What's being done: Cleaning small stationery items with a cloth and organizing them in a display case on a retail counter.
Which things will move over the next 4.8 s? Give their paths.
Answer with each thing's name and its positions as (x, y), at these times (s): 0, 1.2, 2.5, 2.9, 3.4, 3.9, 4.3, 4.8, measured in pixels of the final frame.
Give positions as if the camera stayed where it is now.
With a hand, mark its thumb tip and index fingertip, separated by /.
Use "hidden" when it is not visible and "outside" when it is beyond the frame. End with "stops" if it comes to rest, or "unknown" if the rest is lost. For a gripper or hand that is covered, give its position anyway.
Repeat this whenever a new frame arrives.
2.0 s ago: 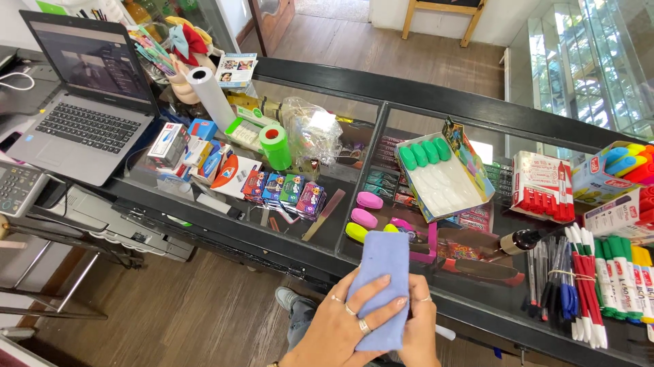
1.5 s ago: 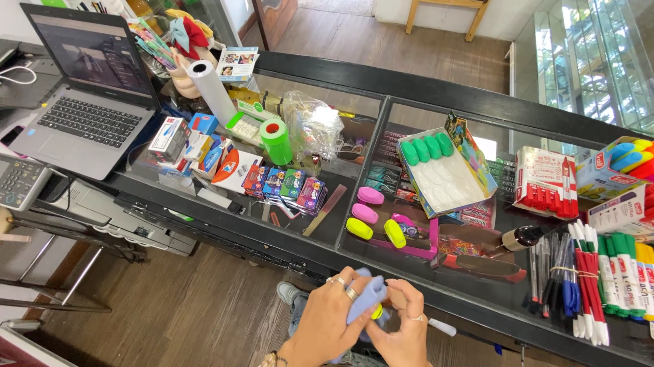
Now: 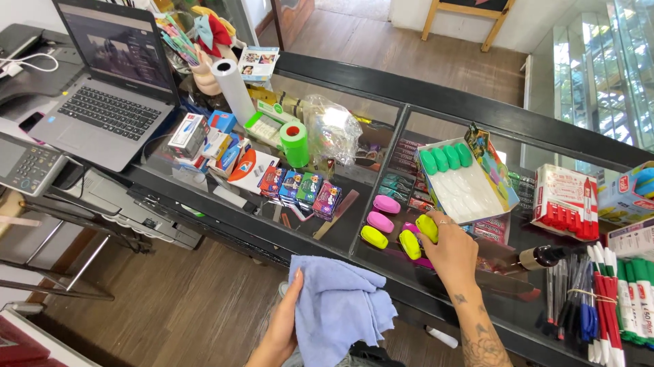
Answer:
light blue cloth: (339, 306) (338, 301) (336, 280) (329, 275) (379, 268) (381, 300) (404, 293) (387, 312)
green mini stapler: (428, 162) (430, 167) (403, 259) (424, 269) (408, 288) hidden hidden hidden
colorful cardboard display box: (468, 179) (475, 165) stops
left hand: (300, 272)/(320, 269) (301, 268)/(324, 268) (288, 268)/(322, 256) (278, 266)/(316, 256) (373, 335)/(381, 274) (380, 304)/(388, 295) (394, 361)/(415, 295) (379, 305)/(394, 278)
right hand: (417, 232)/(430, 215) (436, 178)/(423, 163) (396, 273)/(402, 250) (419, 285)/(427, 257) (394, 299)/(424, 280) (363, 320)/(375, 313) (400, 294)/(424, 292) (377, 319)/(414, 309)

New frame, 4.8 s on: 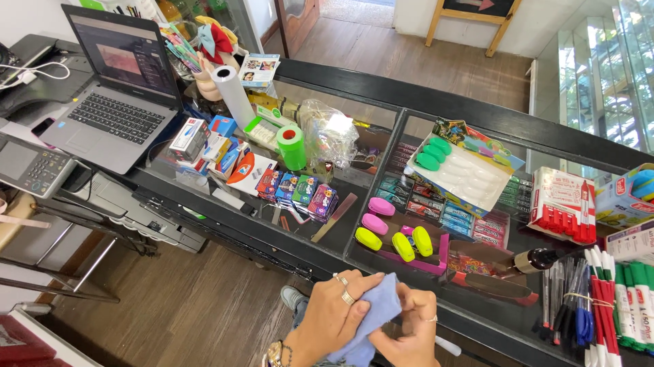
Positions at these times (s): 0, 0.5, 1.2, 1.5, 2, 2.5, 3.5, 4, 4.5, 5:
light blue cloth: (374, 311) (350, 320) (342, 295) (338, 336) (352, 351) (290, 308) (361, 366) outside outside outside
green mini stapler: hidden (420, 280) (415, 284) (414, 289) (391, 309) (387, 314) (412, 331) (405, 332) (394, 327) (389, 331)
left hand: (365, 303)/(382, 277) (330, 284)/(331, 289) (320, 280)/(344, 274) (329, 313)/(347, 297) (384, 324)/(382, 298) (376, 314)/(370, 309) (381, 333)/(382, 317) (384, 332)/(382, 321) (393, 346)/(386, 321) (392, 357)/(370, 322)
right hand: (368, 320)/(405, 310) (425, 294)/(450, 272) (416, 295)/(414, 267) (413, 306)/(420, 280) (391, 323)/(403, 301) (373, 333)/(370, 296) (441, 360)/(433, 321) (418, 354)/(405, 319) (416, 326)/(401, 311) (385, 356)/(381, 307)

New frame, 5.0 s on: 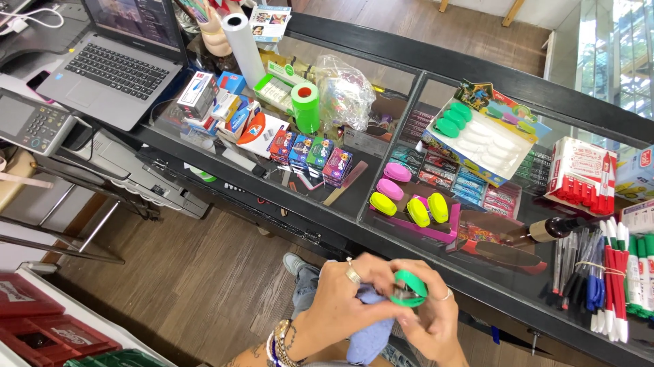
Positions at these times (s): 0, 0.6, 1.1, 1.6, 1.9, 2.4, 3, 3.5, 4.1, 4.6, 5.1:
light blue cloth: (370, 336) (367, 338) (359, 322) (323, 302) (323, 298) (313, 290) (296, 276) (294, 273) (295, 245) (300, 251) (303, 252)
green mini stapler: (409, 288) (411, 296) (422, 292) (425, 273) (422, 270) (413, 256) (447, 177) (417, 157) stops
green mini stapler: (447, 127) (447, 127) (447, 127) (447, 127) (447, 127) (447, 127) (447, 127) (447, 127) (443, 127) (441, 126) (442, 113)
colorful cardboard display box: (485, 136) (485, 136) (485, 136) (485, 136) (485, 136) (485, 136) (485, 136) (485, 136) (485, 136) (484, 134) (483, 122)
left hand: (411, 313)/(390, 279) (418, 308)/(413, 280) (392, 317)/(379, 256) (324, 260)/(315, 230) (306, 242)/(306, 222) (281, 229)/(293, 217) (239, 213)/(263, 213) (232, 222)/(265, 222) (251, 220)/(265, 216) (255, 222)/(269, 219) (254, 220)/(274, 220)
right hand: (405, 311)/(399, 267) (406, 309)/(404, 277) (407, 291)/(423, 276) (406, 281)/(423, 258) (405, 276)/(419, 258) (396, 262)/(415, 244) (435, 182)/(439, 170) (411, 164)/(413, 149) (438, 140)/(449, 124) (438, 139)/(439, 119) (449, 124)/(447, 116)

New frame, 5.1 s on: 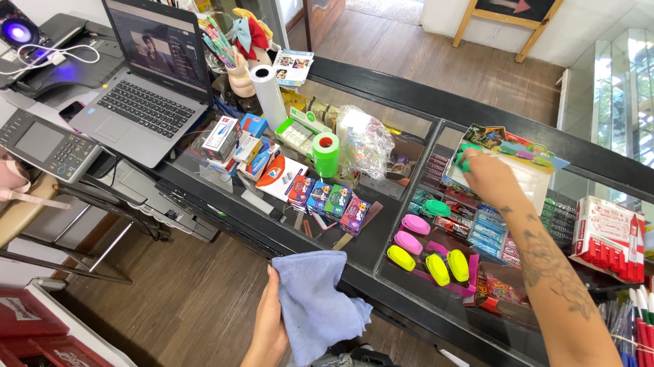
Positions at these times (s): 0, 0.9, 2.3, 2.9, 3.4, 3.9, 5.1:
light blue cloth: (319, 304) (376, 305) (427, 323) (384, 353) (360, 337) (357, 326) (366, 324)
green mini stapler: (463, 163) (446, 307) hidden (451, 312) (455, 226) (443, 229) (443, 229)
green mini stapler: (462, 156) (462, 156) (462, 156) (462, 156) (462, 156) (462, 156) (473, 172)
colorful cardboard display box: (506, 175) (506, 176) (506, 176) (506, 176) (506, 176) (506, 176) (501, 199)
left hand: (271, 268)/(290, 266) (337, 287)/(374, 285) outside/(459, 346) (379, 320)/(362, 343) (341, 308)/(338, 334) (338, 303)/(341, 322) (348, 305)/(354, 316)
right hand: (470, 173)/(468, 165) (432, 316)/(438, 292) (418, 330)/(432, 306) (427, 319)/(444, 290) (447, 236)/(450, 219) (468, 192)/(473, 181) (465, 182)/(470, 162)

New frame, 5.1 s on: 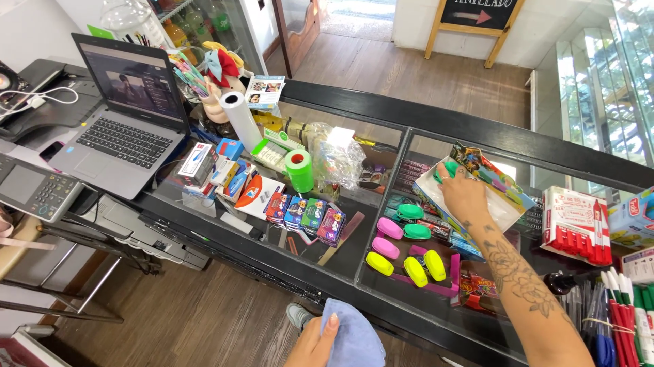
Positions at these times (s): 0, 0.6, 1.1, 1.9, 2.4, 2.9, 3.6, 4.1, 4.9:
light blue cloth: (353, 334) (350, 328) (363, 322) (386, 313) (381, 311) (377, 321) (380, 322) (403, 324) (380, 335)
green mini stapler: (441, 174) (448, 171) (368, 322) (389, 345) (392, 339) (404, 328) (410, 330) (395, 346) outside
left hand: (332, 317)/(341, 328) (321, 303)/(331, 316) unknown
right hand: (439, 185)/(441, 165) (443, 185)/(449, 172) (366, 337)/(365, 310) (392, 358)/(398, 332) (388, 348)/(405, 331) (396, 347)/(409, 328) (397, 345)/(413, 323) (391, 349)/(392, 323) outside

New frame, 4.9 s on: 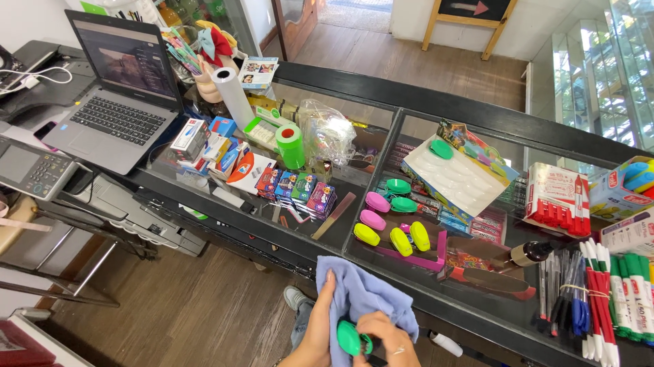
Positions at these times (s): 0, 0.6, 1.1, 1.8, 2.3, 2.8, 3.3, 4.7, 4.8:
light blue cloth: (364, 301) (314, 291) (310, 290) (301, 289) (306, 287) stops
green mini stapler: (352, 338) (464, 276) (438, 218) (386, 171) (390, 178) stops
colorful cardboard display box: (460, 174) (460, 174) (460, 174) (460, 174) (466, 174) (485, 166) (487, 165) (483, 161) (483, 161)
left hand: (331, 271)/(366, 276) (282, 260)/(321, 255) (277, 264)/(311, 259) (265, 260)/(294, 260) (273, 256)/(301, 258) (273, 259)/(303, 260) (274, 259)/(305, 258) (274, 265)/(308, 260) (275, 264)/(310, 259)
right hand: (359, 349)/(360, 332) (458, 282)/(462, 263) (428, 225)/(426, 203) (376, 178)/(387, 166) (436, 157)/(444, 142) (432, 168)/(448, 147) (449, 154)/(446, 154) (449, 152)/(449, 142) (450, 150)/(448, 145)

